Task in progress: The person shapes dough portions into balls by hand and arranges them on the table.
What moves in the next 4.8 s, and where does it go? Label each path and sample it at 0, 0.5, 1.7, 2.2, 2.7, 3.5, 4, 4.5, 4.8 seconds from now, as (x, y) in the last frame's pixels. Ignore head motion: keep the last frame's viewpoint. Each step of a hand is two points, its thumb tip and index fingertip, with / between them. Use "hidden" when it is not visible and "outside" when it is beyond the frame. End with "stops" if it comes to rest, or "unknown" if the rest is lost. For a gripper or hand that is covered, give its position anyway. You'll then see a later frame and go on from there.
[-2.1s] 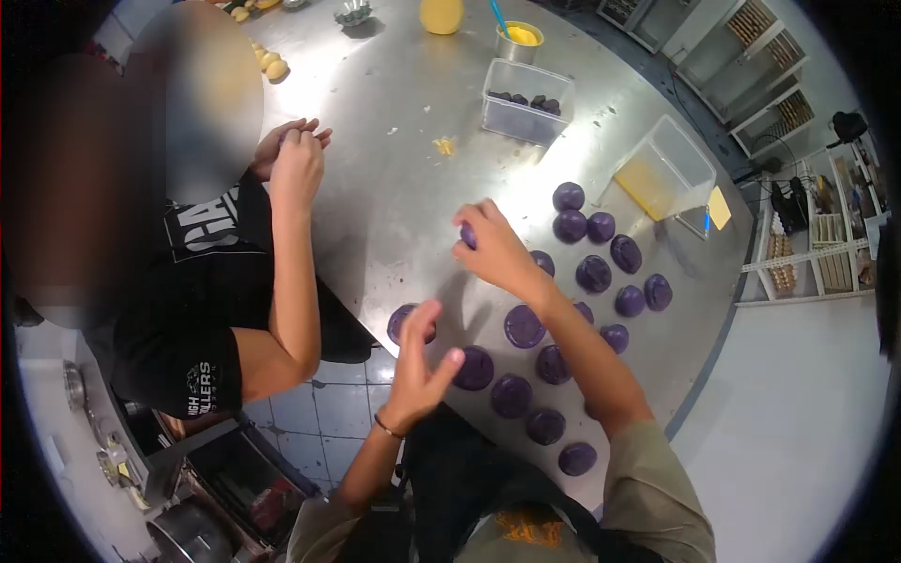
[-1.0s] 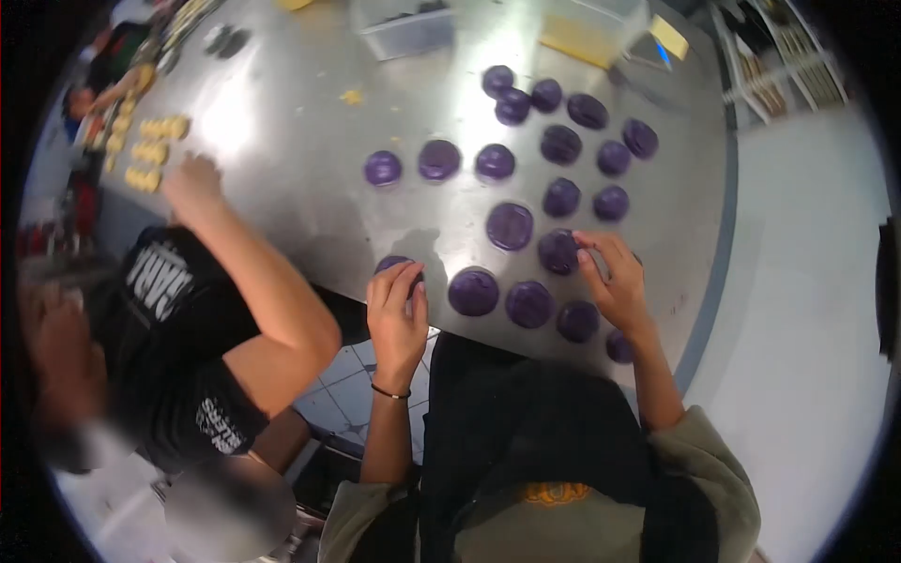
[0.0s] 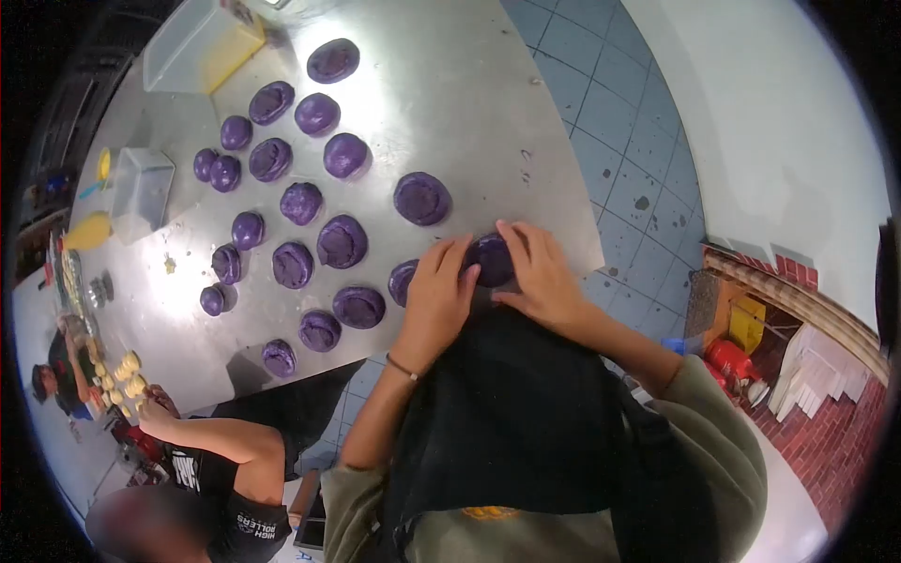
purple dough ball: (491, 260) (477, 259) (497, 257) (531, 266) (586, 247) (584, 224) (564, 208) (568, 211) (575, 221)
left hand: (472, 271)/(468, 245) (475, 271)/(482, 241) (501, 279)/(500, 233) (529, 281)/(542, 265) (591, 264)/(615, 220) (586, 217)/(598, 177) (578, 208)/(586, 181) (579, 213)/(592, 186) (592, 230)/(614, 177)
right hand: (505, 291)/(503, 230) (497, 284)/(497, 261) (511, 266)/(512, 204) (544, 226)/(526, 212) (604, 196)/(557, 207) (632, 190)/(594, 180) (591, 159)/(539, 181) (597, 157)/(554, 184) (582, 161)/(547, 214)

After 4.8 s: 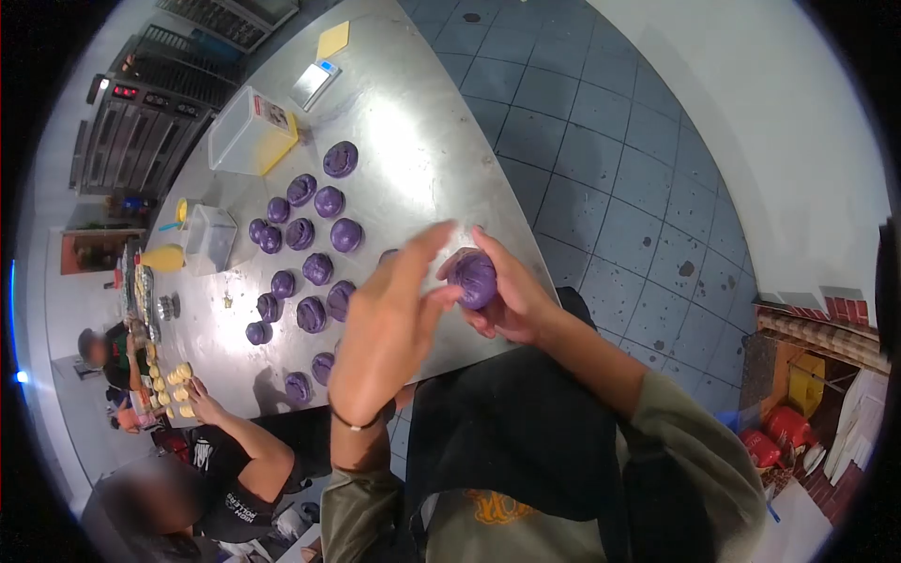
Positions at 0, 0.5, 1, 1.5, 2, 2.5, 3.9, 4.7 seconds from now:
purple dough ball: (472, 279) (466, 274) (470, 301) (462, 292) (458, 318) (443, 321) (271, 298) (253, 289)
left hand: (443, 282)/(441, 234) (447, 276)/(430, 204) (437, 289)/(390, 220) (455, 308)/(393, 247) (437, 318)/(395, 266) (399, 384)/(375, 305) (317, 428)/(303, 408) (329, 436)/(307, 425)
right hand: (482, 226)/(451, 275) (489, 214)/(447, 246) (458, 236)/(430, 296) (477, 223)/(430, 279) (439, 238)/(419, 308) (403, 254)/(396, 320) (239, 307)/(242, 309) (240, 304)/(224, 292)

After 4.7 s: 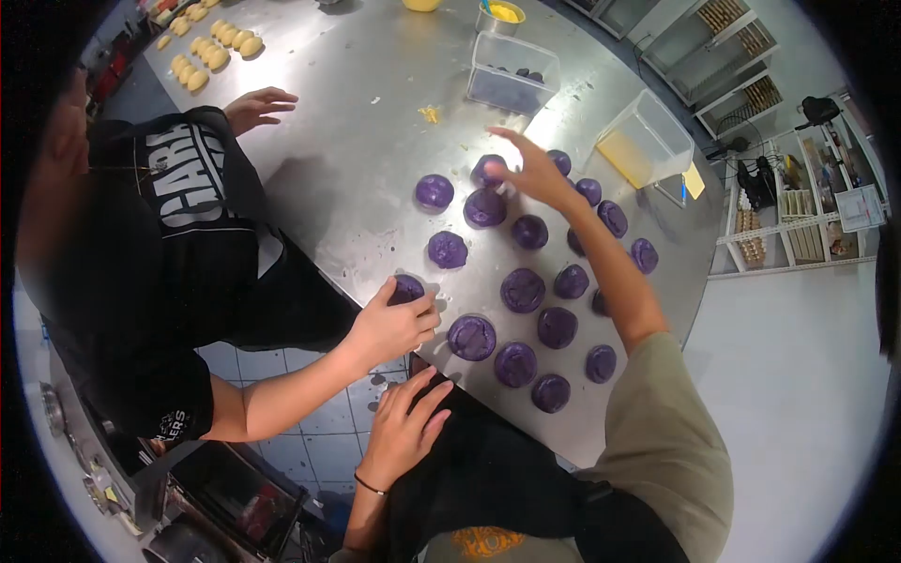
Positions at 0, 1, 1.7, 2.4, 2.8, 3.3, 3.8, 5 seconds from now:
purple dough ball: (448, 251) (452, 251) (436, 248) (430, 249) (444, 242) (460, 260) (451, 257) (489, 228)
left hand: (446, 415)/(447, 387) (457, 272)/(468, 226) (412, 283)/(409, 253) (407, 299)/(407, 275) (419, 289)/(420, 260) (475, 285)/(483, 231) (505, 185)/(503, 153) (526, 240)/(543, 214)
right hand: (489, 171)/(491, 134) (507, 240)/(480, 234) (464, 265)/(448, 245) (448, 258)/(441, 246) (464, 244)/(460, 236) (505, 286)/(507, 246) (623, 366)/(631, 350) (518, 194)/(488, 198)

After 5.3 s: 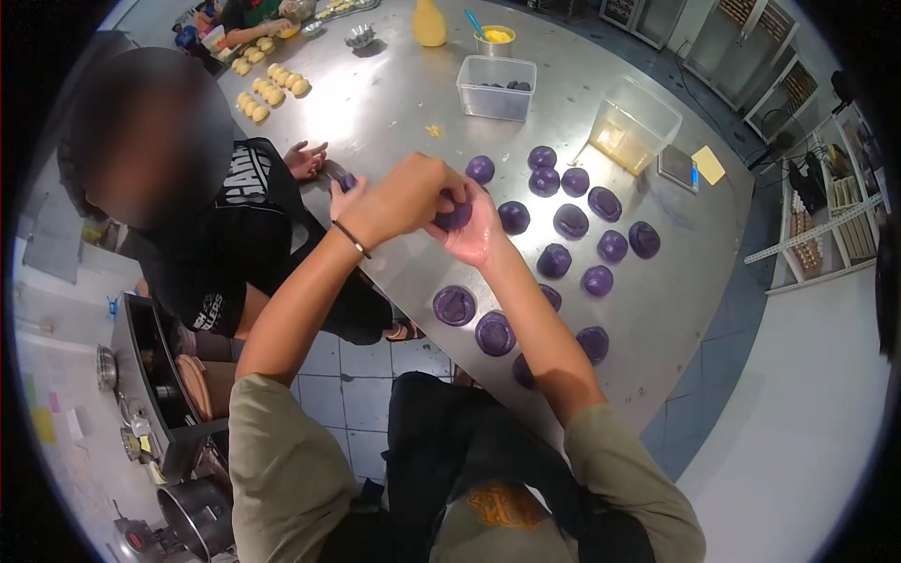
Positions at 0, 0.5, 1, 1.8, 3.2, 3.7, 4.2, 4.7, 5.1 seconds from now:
purple dough ball: (452, 213) (455, 221) (470, 221) (439, 228) (438, 236) stops
purple dough ball: (453, 305) (453, 305) (453, 305) (453, 305) (456, 305) (428, 287) (439, 305) (439, 304) (454, 304)
left hand: (444, 202)/(459, 189) (445, 197)/(469, 174) (456, 208)/(457, 168) (408, 323)/(384, 286) (443, 302)/(439, 285) (446, 299)/(441, 287) (440, 323)/(447, 296) (442, 314)/(448, 293) (459, 309)/(467, 296)
right hand: (461, 173)/(438, 181) (455, 182)/(435, 197) (470, 180)/(449, 204) (431, 245)/(423, 221) (515, 331)/(519, 309) (445, 306)/(449, 293) (454, 317)/(453, 287) (453, 315)/(452, 294) (465, 311)/(468, 300)

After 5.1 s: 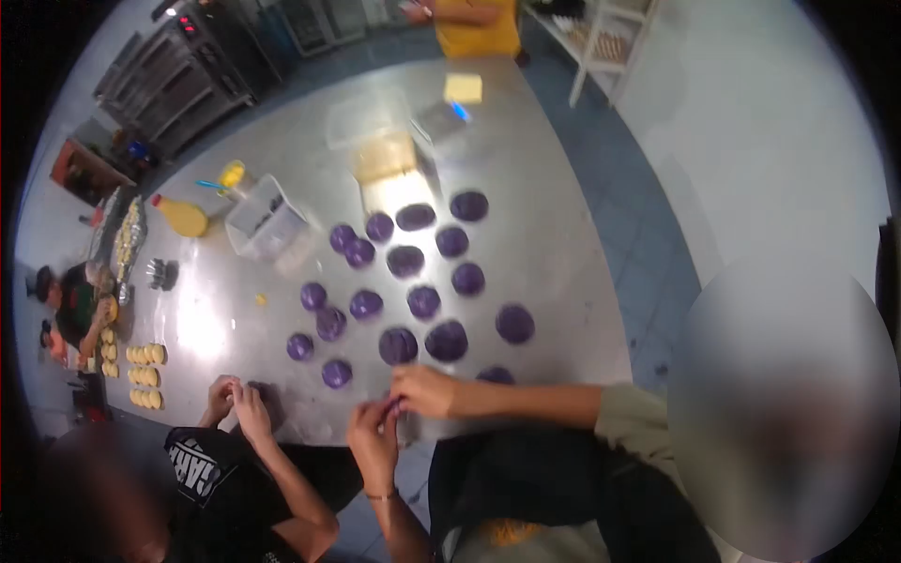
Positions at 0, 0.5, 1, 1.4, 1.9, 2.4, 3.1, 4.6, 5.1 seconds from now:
purple dough ball: (393, 410) (584, 310) (576, 301) (585, 303) (610, 307) hidden hidden (600, 385) (581, 381)
left hand: (395, 414)/(390, 401) (568, 313)/(577, 298) (564, 324)/(566, 290) (571, 308)/(574, 295) (609, 314)/(608, 307) (615, 320)/(612, 310) (618, 351)/(623, 334) (600, 376)/(602, 366) (587, 377)/(589, 371)
right hand: (403, 408)/(396, 399) (575, 321)/(579, 307) (573, 311)/(573, 298) (582, 300)/(586, 271) (611, 286)/(599, 282) (623, 287)/(605, 298) (629, 307)/(604, 312) (610, 343)/(569, 340) (581, 342)/(559, 345)

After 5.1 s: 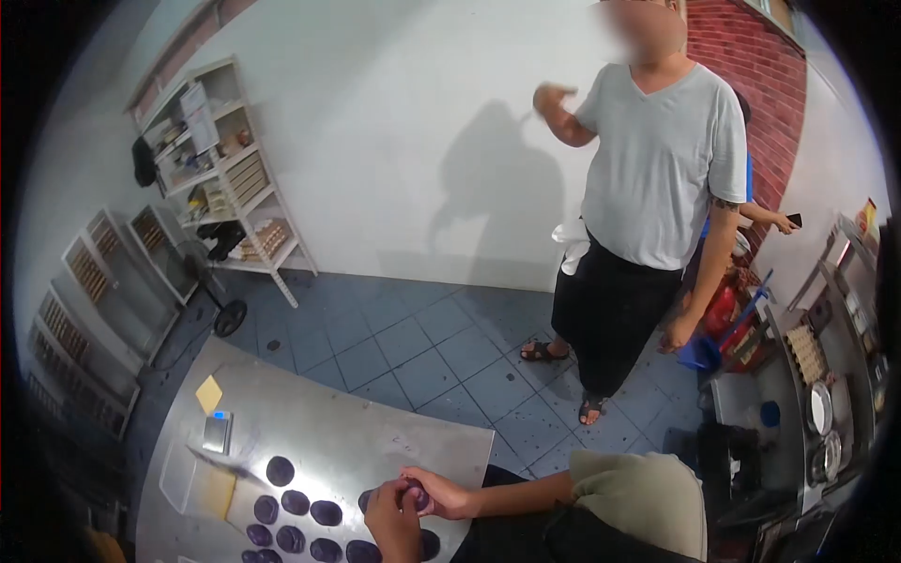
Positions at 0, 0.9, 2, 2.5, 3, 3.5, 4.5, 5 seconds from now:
purple dough ball: (414, 495) hidden (436, 501) (423, 506) (426, 494) (425, 484) (473, 450) (448, 454)
left hand: (409, 491)/(408, 486) (404, 520)/(384, 480) (426, 512)/(433, 502) (416, 515)/(421, 506) (416, 505)/(419, 479) (404, 482)/(398, 468) (461, 435)/(464, 429) (439, 448)/(438, 447)
right hand: (401, 471)/(394, 488) (400, 491)/(397, 501) (557, 316)/(596, 325) (413, 447)/(394, 447) (408, 466)/(396, 493) (449, 470)/(435, 456) (597, 375)/(609, 372) (692, 291)/(690, 296)

